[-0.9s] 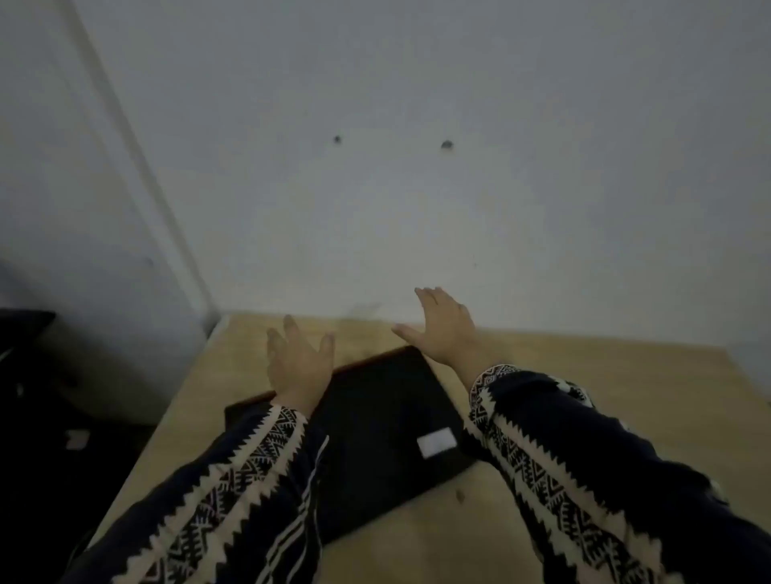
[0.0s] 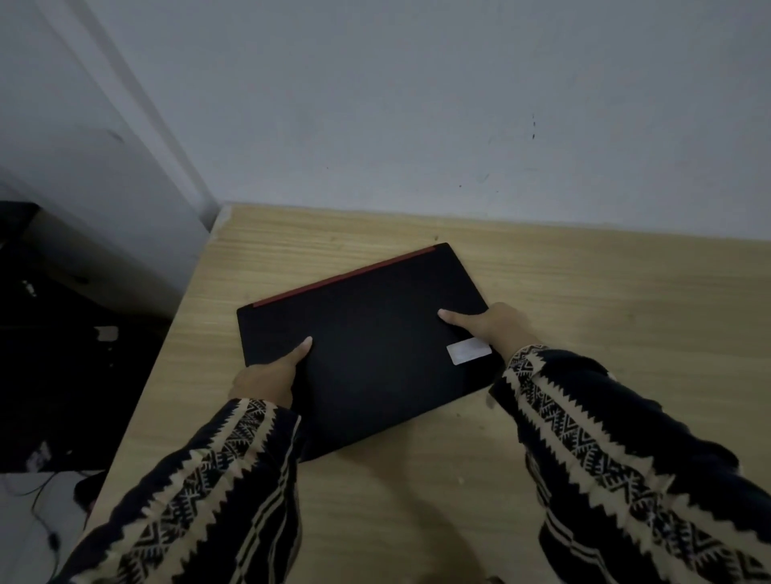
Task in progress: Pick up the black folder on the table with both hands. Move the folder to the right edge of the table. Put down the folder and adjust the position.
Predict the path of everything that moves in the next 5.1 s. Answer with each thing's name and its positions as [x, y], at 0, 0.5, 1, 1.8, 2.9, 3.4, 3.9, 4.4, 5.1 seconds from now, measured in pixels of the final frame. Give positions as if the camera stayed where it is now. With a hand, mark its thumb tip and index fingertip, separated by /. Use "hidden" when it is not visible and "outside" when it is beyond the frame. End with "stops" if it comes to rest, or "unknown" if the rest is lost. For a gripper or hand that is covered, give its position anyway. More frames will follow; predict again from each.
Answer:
black laptop with red trim: [371, 344] [386, 353] [440, 340] [491, 330] [767, 319] [766, 309] [766, 308] [763, 304] [754, 304]
left hand: [290, 361]/[264, 317] [305, 317]/[280, 353] [341, 301]/[327, 327] [377, 281]/[360, 322] [652, 285]/[631, 303] [662, 282]/[631, 301] [656, 286]/[635, 312] [654, 283]/[647, 310] [658, 291]/[632, 299]
right hand: [440, 313]/[473, 332] [472, 323]/[490, 365] [538, 336]/[537, 354] [609, 334]/[608, 346] outside outside outside outside outside

